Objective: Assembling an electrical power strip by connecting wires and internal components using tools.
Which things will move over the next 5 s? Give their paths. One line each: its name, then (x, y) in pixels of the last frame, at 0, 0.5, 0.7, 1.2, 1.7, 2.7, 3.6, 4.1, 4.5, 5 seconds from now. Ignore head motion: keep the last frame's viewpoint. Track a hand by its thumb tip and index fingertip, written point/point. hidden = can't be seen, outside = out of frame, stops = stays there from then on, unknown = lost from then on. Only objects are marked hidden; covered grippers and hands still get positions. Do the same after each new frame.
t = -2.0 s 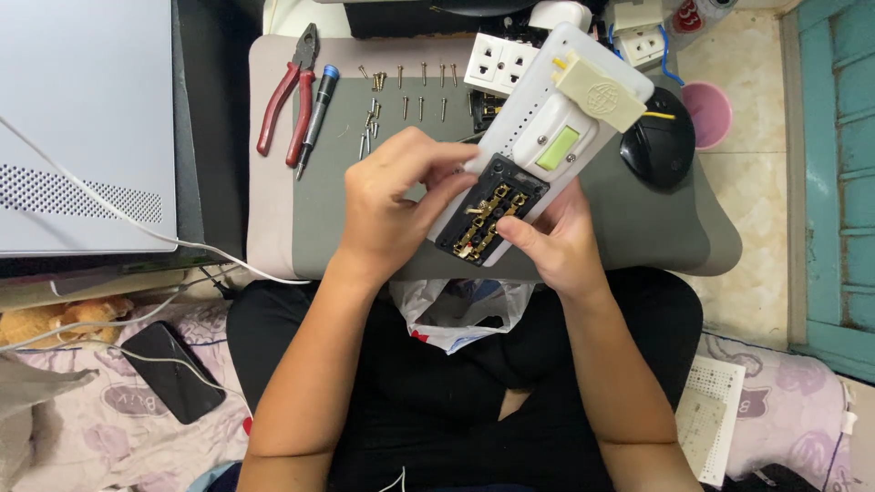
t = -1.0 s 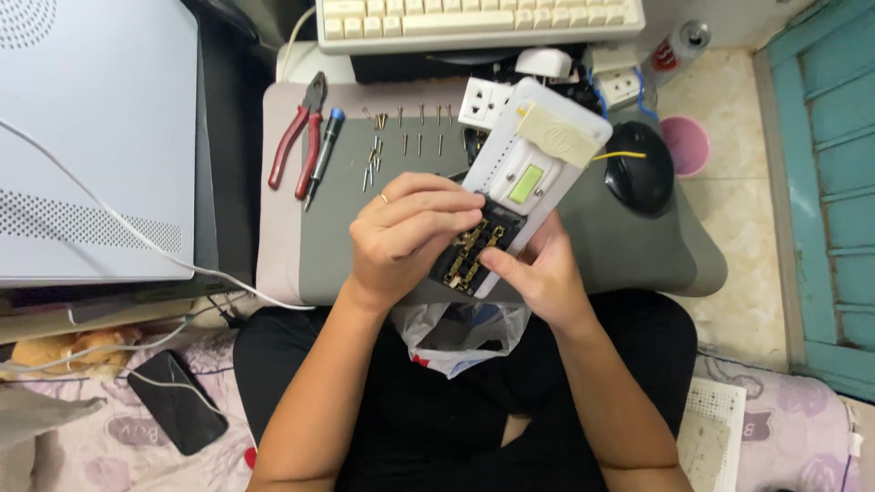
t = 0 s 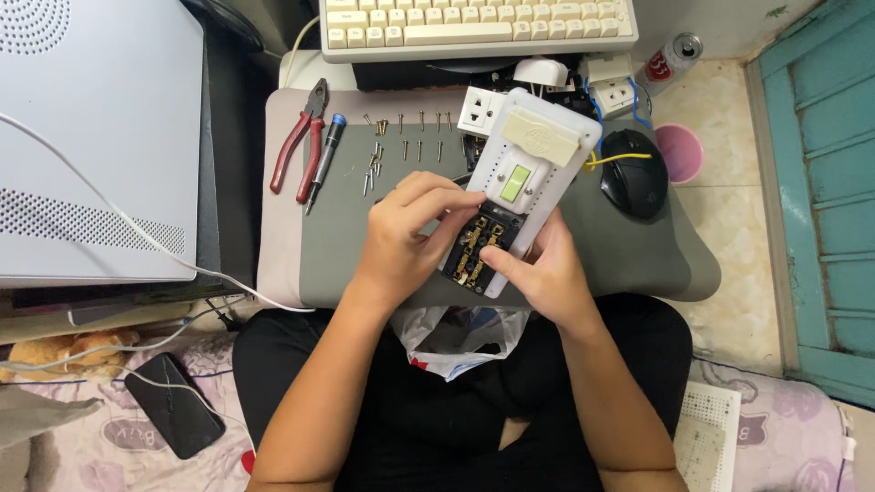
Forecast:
white electrical board with green switch: (511, 193) (558, 173) (562, 176) (575, 173) (569, 175) (558, 177) (568, 174) (564, 175) (548, 183) (560, 183)
black-handled screwdriver: (461, 180) (431, 190) (434, 194) (450, 211) (459, 219) (454, 224) (465, 226) (475, 230) stops
small metal screw: (483, 205) (526, 185) (526, 185) (526, 185) (526, 185) hidden hidden hidden hidden hidden
left hand: (472, 201)/(482, 197) (409, 202)/(403, 180) (417, 211)/(405, 197) (437, 218)/(435, 205) (446, 222)/(444, 214) (443, 230)/(448, 219) (455, 231)/(458, 225) (466, 236)/(472, 222) (460, 234)/(469, 225) (474, 242)/(480, 226)
right hand: (485, 254)/(514, 191) (518, 233)/(561, 173) (520, 234)/(566, 173) (530, 226)/(579, 158) (526, 230)/(583, 159) (522, 238)/(585, 177) (528, 238)/(581, 189) (533, 237)/(589, 209) (530, 241)/(574, 217) (539, 239)/(577, 222)

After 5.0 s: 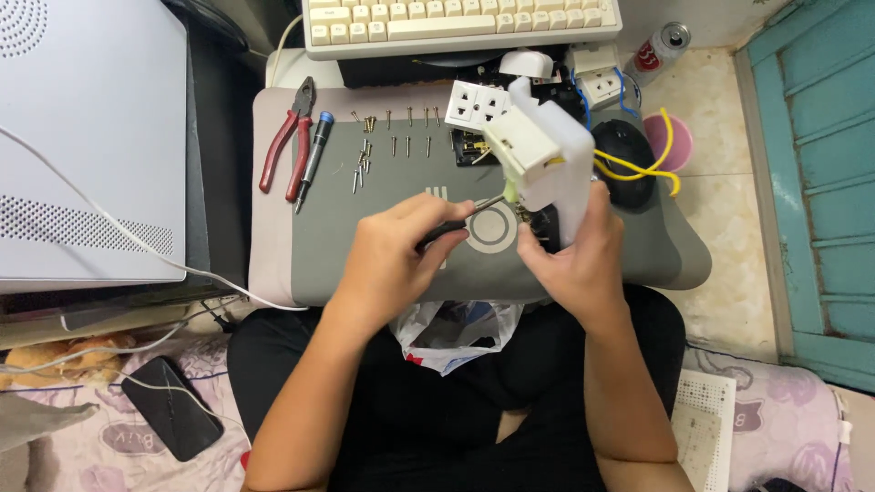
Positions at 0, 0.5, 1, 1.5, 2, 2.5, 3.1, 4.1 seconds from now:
white electrical board with green switch: (550, 169) (546, 171) (533, 175) (553, 168) (541, 171) (538, 172) (528, 178) (540, 176)
left hand: (464, 230)/(469, 213) (459, 229)/(467, 210) (459, 237)/(462, 220) (463, 228)/(465, 214) (452, 221)/(459, 214) (457, 228)/(454, 218) (450, 223)/(455, 226) (457, 229)/(462, 210)

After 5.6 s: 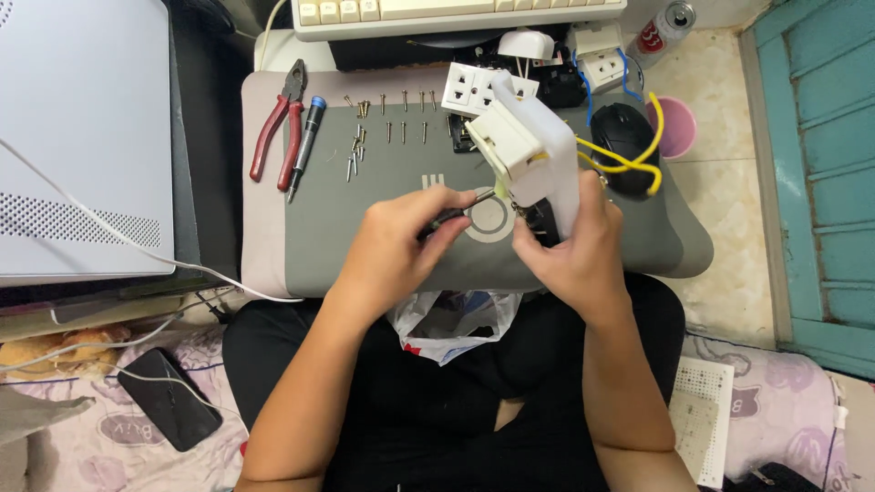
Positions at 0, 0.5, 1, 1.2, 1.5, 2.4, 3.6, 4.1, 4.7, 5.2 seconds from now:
white electrical board with green switch: (535, 164) (526, 162) (525, 163) (524, 162) (527, 162) (529, 169) (523, 170) (527, 171) (571, 146) (577, 160)
black-handled screwdriver: (455, 210) (455, 210) (454, 211) (455, 211) (457, 211) (456, 218) (453, 216) (460, 217) (428, 213) (321, 156)
left hand: (467, 218)/(473, 202) (464, 214)/(474, 204) (467, 216)/(478, 202) (465, 213)/(478, 200) (470, 212)/(478, 204) (449, 222)/(476, 207) (462, 217)/(477, 208) (467, 216)/(482, 209) (447, 210)/(452, 199) (323, 171)/(313, 154)
right hand: (523, 223)/(561, 196) (518, 219)/(552, 198) (517, 219)/(548, 184) (515, 220)/(550, 194) (519, 222)/(551, 201) (524, 225)/(558, 194) (516, 223)/(551, 202) (521, 226)/(556, 190) (527, 212)/(585, 149) (551, 223)/(557, 143)

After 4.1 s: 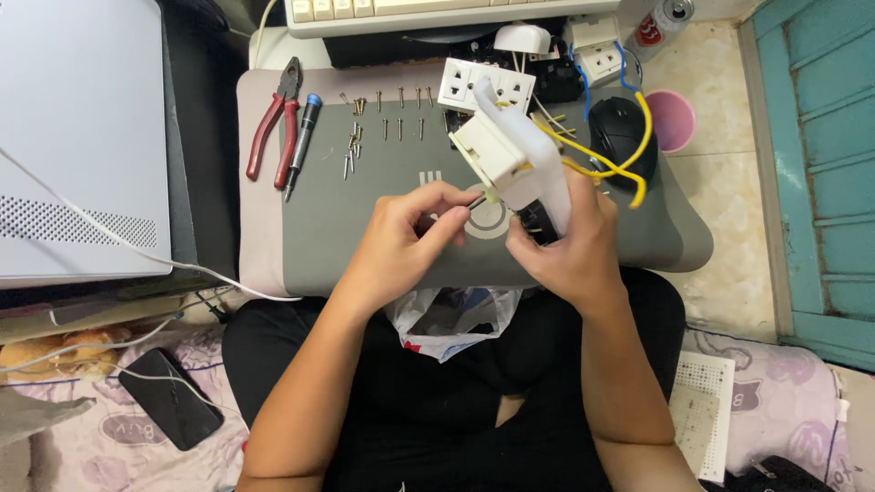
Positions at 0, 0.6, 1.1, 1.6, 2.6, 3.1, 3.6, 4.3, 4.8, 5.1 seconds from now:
white electrical board with green switch: (524, 165) (567, 139) (574, 153) (543, 163) (495, 154) (478, 162) (505, 221) (499, 225) stops
black-handled screwdriver: (455, 212) (424, 208) (315, 153) (313, 161) (307, 177) stops
white three-outlet socket cover: (487, 86) (487, 86) (487, 86) (487, 86) (487, 86) (487, 86) (478, 94) (456, 124) (454, 216) (454, 214)
left hand: (463, 211)/(478, 204) (443, 205)/(447, 195) (319, 168)/(308, 152) (379, 159)/(377, 150) (456, 250)/(447, 149) (429, 259)/(422, 159) (452, 268)/(464, 191) (431, 189)/(398, 125) (440, 252)/(447, 194) (433, 255)/(439, 199)
right hand: (518, 220)/(552, 184) (523, 207)/(580, 142) (548, 217)/(552, 136) (520, 236)/(530, 146) (505, 222)/(510, 195) (560, 199)/(552, 190) (514, 143)/(516, 104) (513, 158)/(506, 114) (484, 240)/(468, 186) (472, 247)/(459, 196)

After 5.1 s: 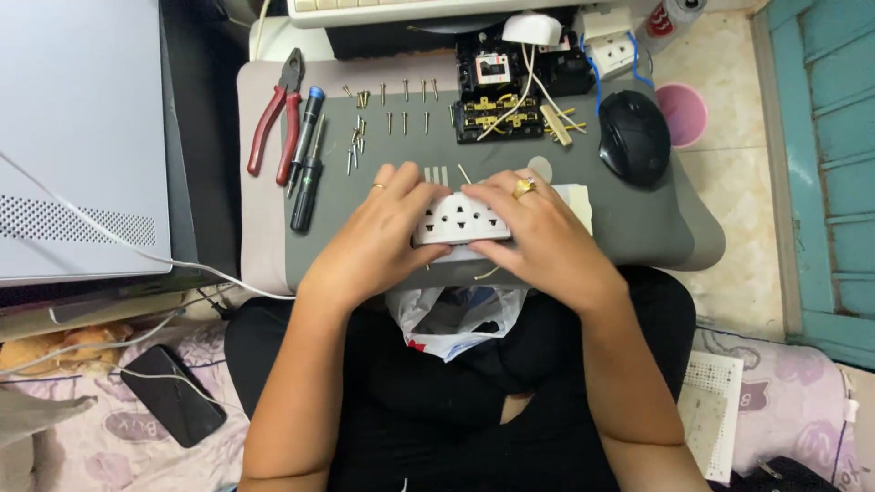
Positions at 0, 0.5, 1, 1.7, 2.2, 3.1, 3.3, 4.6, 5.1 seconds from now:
left hand: (438, 257)/(444, 200) (438, 266)/(436, 209) (432, 261)/(421, 212) (439, 266)/(424, 215) (445, 263)/(421, 220) (363, 152)/(356, 149) (361, 154)/(358, 147) (405, 211)/(410, 200) (435, 213)/(439, 204)
right hand: (478, 249)/(465, 197) (469, 258)/(457, 203) (465, 255)/(459, 199) (473, 260)/(462, 202) (469, 264)/(459, 200) stops

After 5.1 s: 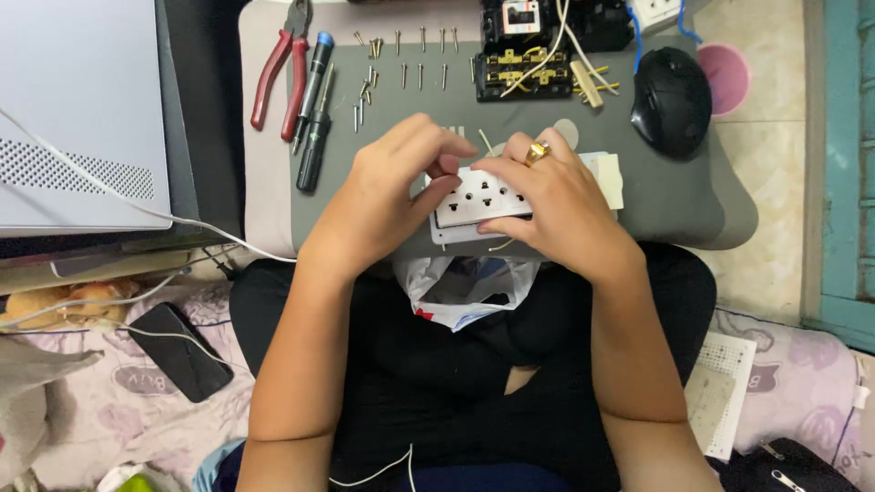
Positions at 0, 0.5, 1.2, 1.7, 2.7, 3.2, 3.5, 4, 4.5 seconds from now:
black-handled screwdriver: (317, 130) (317, 130) (323, 91) (322, 126) (448, 162) (470, 167) (473, 162) (476, 170) (482, 174)
small metal screw: (457, 175) (463, 183) (471, 194) (471, 194) (472, 196) hidden hidden hidden hidden
left hand: (454, 176)/(460, 165) (460, 189)/(489, 178) (321, 112)/(306, 103) (319, 148)/(300, 128) (468, 171)/(436, 125) (466, 170)/(489, 136) (494, 170)/(493, 130) (498, 170)/(510, 142) (507, 170)/(519, 145)

